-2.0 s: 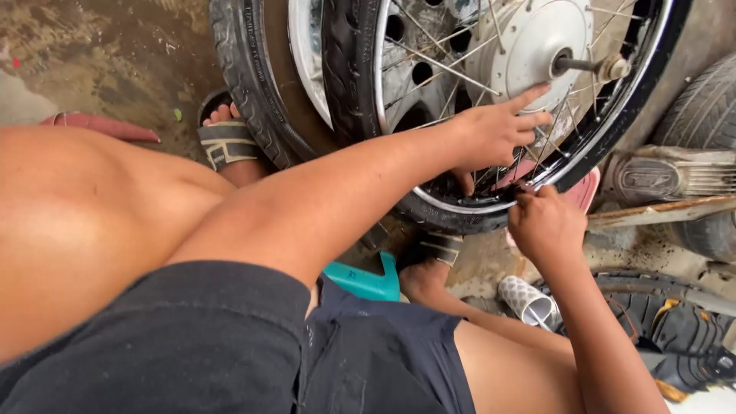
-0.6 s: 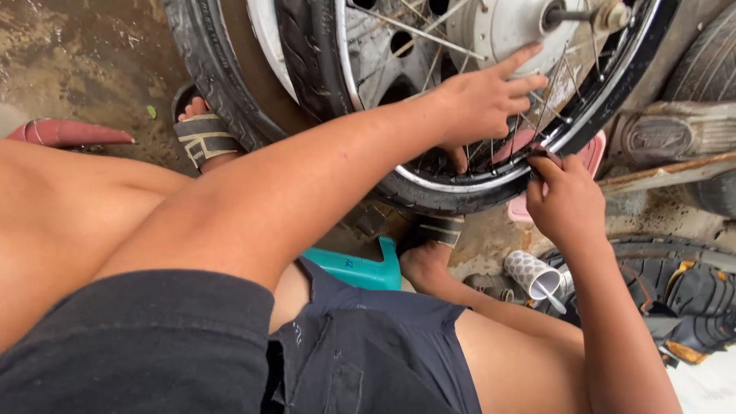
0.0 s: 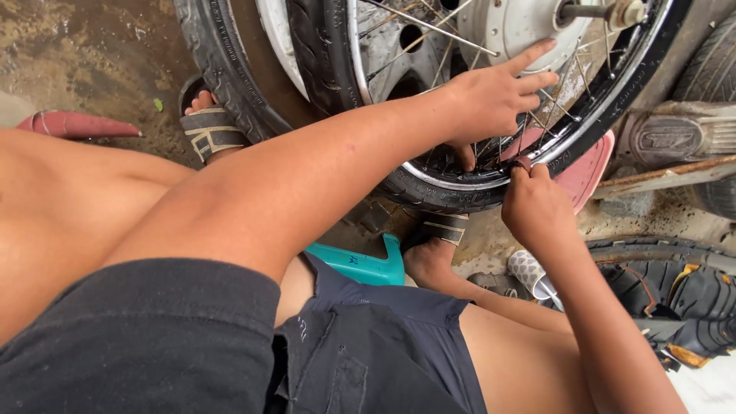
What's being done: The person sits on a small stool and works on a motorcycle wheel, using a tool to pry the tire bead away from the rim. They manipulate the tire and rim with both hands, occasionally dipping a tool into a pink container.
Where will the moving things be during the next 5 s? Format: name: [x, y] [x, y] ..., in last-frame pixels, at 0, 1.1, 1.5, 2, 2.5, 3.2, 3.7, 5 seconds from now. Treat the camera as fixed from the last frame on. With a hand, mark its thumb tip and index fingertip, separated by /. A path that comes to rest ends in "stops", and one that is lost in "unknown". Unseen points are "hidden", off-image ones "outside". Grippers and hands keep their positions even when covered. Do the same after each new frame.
reddish-brown folded sandpaper: [521, 163] [558, 146] [526, 169] [540, 155] [524, 166] [533, 160] [529, 168] [549, 177]
right hand: [518, 189]/[520, 188] [557, 172]/[549, 147] [520, 184]/[523, 184] [539, 164]/[544, 174] [524, 176]/[522, 194] [536, 167]/[537, 183] [527, 170]/[531, 185] [540, 189]/[545, 164]

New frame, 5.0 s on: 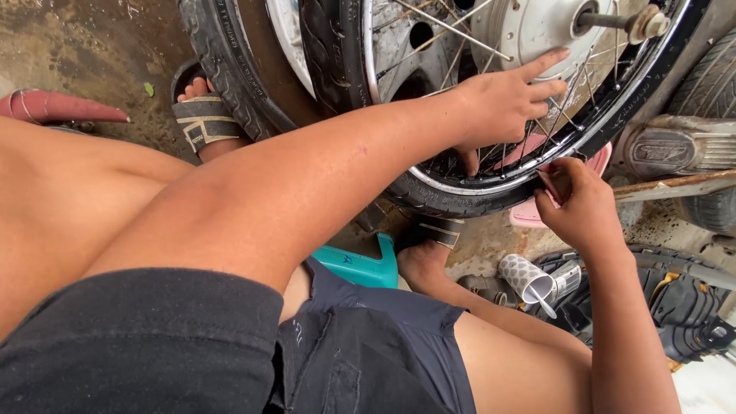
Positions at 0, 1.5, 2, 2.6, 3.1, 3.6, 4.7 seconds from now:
reddish-brown folded sandpaper: [552, 184] [548, 169] [546, 170] [549, 168] [609, 157] [541, 175] [529, 180]
left hand: [466, 181]/[502, 119] [465, 184]/[523, 124] [466, 185]/[514, 120] [466, 187]/[506, 118] [464, 182]/[494, 124] [468, 181]/[504, 127] [468, 181]/[501, 127]
right hand: [542, 196]/[549, 171] [552, 173]/[537, 162] [545, 176]/[528, 170] [555, 172]/[541, 162] [605, 153]/[596, 143] [542, 176]/[532, 167] [524, 185]/[516, 174]

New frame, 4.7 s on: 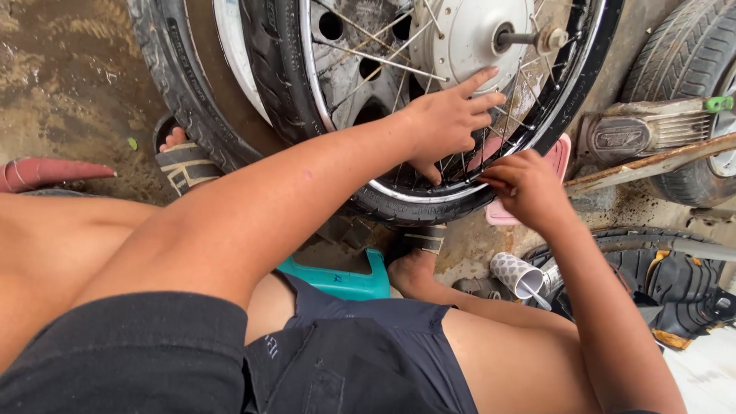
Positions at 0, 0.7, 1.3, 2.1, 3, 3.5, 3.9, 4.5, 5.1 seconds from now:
right hand: [489, 185]/[479, 176] [500, 175]/[490, 169] [484, 193]/[468, 178] [492, 197]/[472, 188] [509, 187]/[484, 176] [498, 197]/[478, 179] [498, 193]/[478, 171] [505, 188]/[488, 170] [496, 191]/[474, 180]

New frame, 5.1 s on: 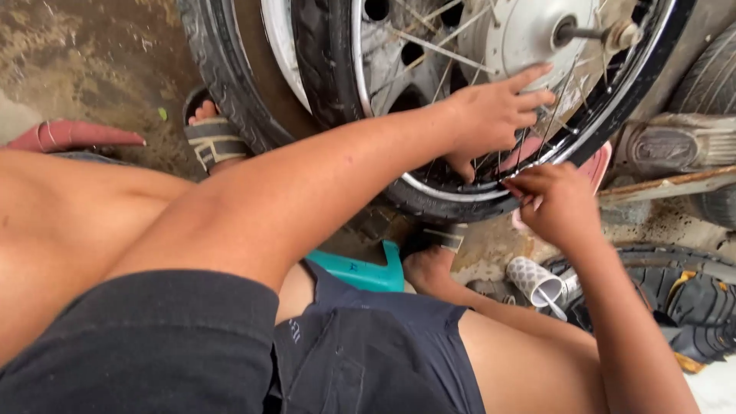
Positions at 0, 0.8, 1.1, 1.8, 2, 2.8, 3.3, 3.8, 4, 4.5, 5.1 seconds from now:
reddish-brown folded sandpaper: [513, 187] [610, 171] [614, 186] [553, 205] [534, 189] [482, 179] [480, 177] [482, 175] [486, 176] [484, 174] [484, 182]
left hand: [469, 188]/[494, 132] [474, 189]/[493, 135] [485, 185]/[489, 139] [447, 178]/[483, 144] [448, 177]/[481, 138] [449, 172]/[474, 133] [447, 169]/[467, 133] [445, 168]/[471, 135] [444, 168]/[471, 136] [442, 168]/[464, 133] [442, 166]/[465, 133]
right hand: [530, 195]/[507, 182] [598, 175]/[600, 158] [595, 190]/[604, 169] [538, 210]/[550, 182] [525, 200]/[534, 200] [487, 209]/[469, 187] [486, 209]/[462, 183] [471, 213]/[462, 176] [478, 209]/[468, 178] [472, 208]/[462, 180] [484, 214]/[460, 188]

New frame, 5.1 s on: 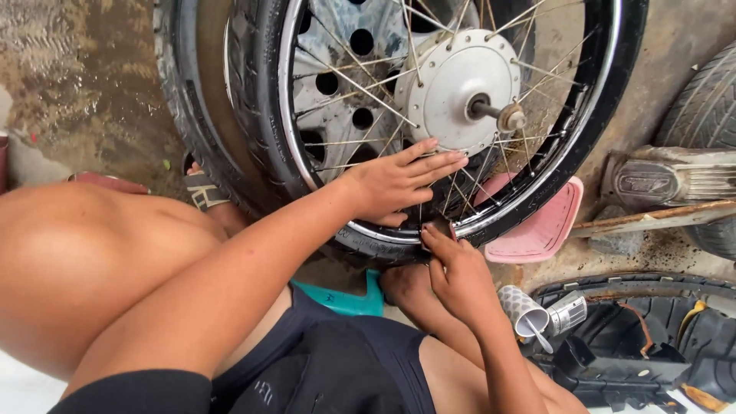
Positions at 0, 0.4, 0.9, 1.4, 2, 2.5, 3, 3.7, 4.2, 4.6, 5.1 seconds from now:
right hand: [437, 259]/[417, 234] [428, 257]/[419, 228] [425, 253]/[424, 223] [428, 243]/[426, 218] [421, 253]/[420, 227] [430, 242]/[421, 223] [434, 238]/[423, 224] [427, 250]/[422, 234] [433, 249]/[424, 236] [434, 249]/[426, 236] [434, 241]/[424, 224]

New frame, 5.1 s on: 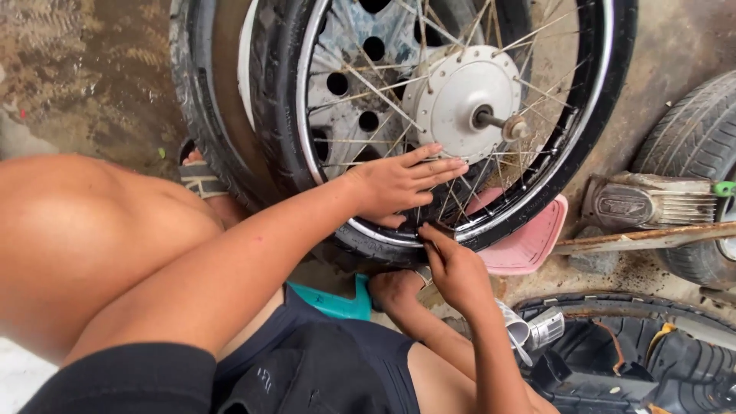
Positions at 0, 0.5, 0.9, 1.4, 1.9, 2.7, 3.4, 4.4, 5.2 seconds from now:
reddish-brown folded sandpaper: [439, 231] [451, 230] [432, 228] [437, 225] [440, 228] [455, 238] [446, 227] [430, 221] [429, 222]
right hand: [429, 246]/[420, 230] [457, 245]/[443, 228] [417, 249]/[418, 231] [420, 242]/[415, 230] [424, 241]/[419, 230] [432, 254]/[443, 241] [431, 246]/[431, 239] [429, 258]/[416, 235] [421, 259]/[416, 232]

